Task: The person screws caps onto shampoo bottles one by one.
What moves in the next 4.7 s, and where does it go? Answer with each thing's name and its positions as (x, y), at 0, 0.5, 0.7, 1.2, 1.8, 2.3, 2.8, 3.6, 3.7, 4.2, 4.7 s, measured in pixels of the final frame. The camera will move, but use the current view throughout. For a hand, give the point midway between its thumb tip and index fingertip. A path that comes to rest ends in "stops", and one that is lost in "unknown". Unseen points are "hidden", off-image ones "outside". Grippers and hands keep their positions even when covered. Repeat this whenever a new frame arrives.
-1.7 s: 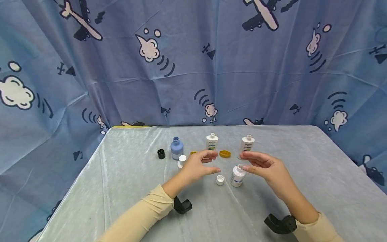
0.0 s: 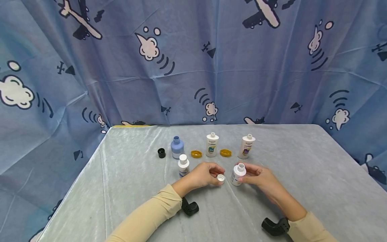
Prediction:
small round white bottle: (238, 175) (238, 175) (239, 172) (236, 164) (232, 162) (232, 163) (232, 164) (231, 164) (231, 165) (230, 167) (229, 168)
white screw cap: (221, 179) (221, 179) (221, 177) (221, 160) (216, 151) (213, 151) (213, 152) (213, 152) (213, 152) (215, 155) (215, 155)
left hand: (230, 179) (230, 180) (229, 179) (230, 160) (224, 152) (221, 151) (221, 152) stops
right hand: (243, 170) (243, 170) (244, 167) (241, 159) (234, 156) (233, 158) (233, 159) (232, 160) (232, 161) (230, 163) (229, 163)

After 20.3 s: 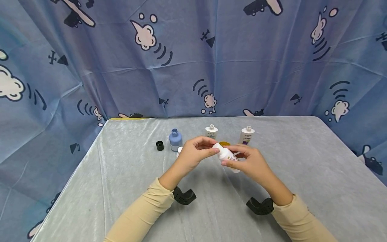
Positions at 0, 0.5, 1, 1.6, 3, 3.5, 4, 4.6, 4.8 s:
white screw cap: (218, 147) (218, 147) (218, 148) (218, 148) (219, 151) (230, 146) (235, 148) stops
right hand: (229, 155) (229, 156) (229, 155) (228, 155) (230, 159) (235, 153) (239, 155) stops

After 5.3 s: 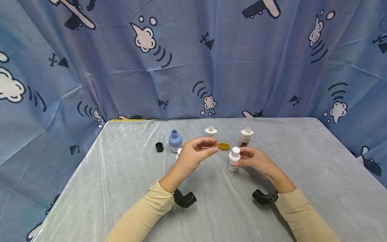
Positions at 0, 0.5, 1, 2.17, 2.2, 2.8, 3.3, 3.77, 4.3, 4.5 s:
blue bottle: (175, 142) (175, 142) (175, 142) (175, 142) (175, 142) (175, 142) (175, 141) (175, 141) (179, 136) (181, 132)
left hand: (224, 146) (216, 139) (190, 122) (167, 132) (167, 133) (169, 142) (169, 144) (168, 145) (167, 144) (167, 141)
right hand: (239, 157) (241, 152) (237, 139) (189, 131) (188, 132) (183, 137) (181, 139) (182, 140) (185, 135) (187, 131)

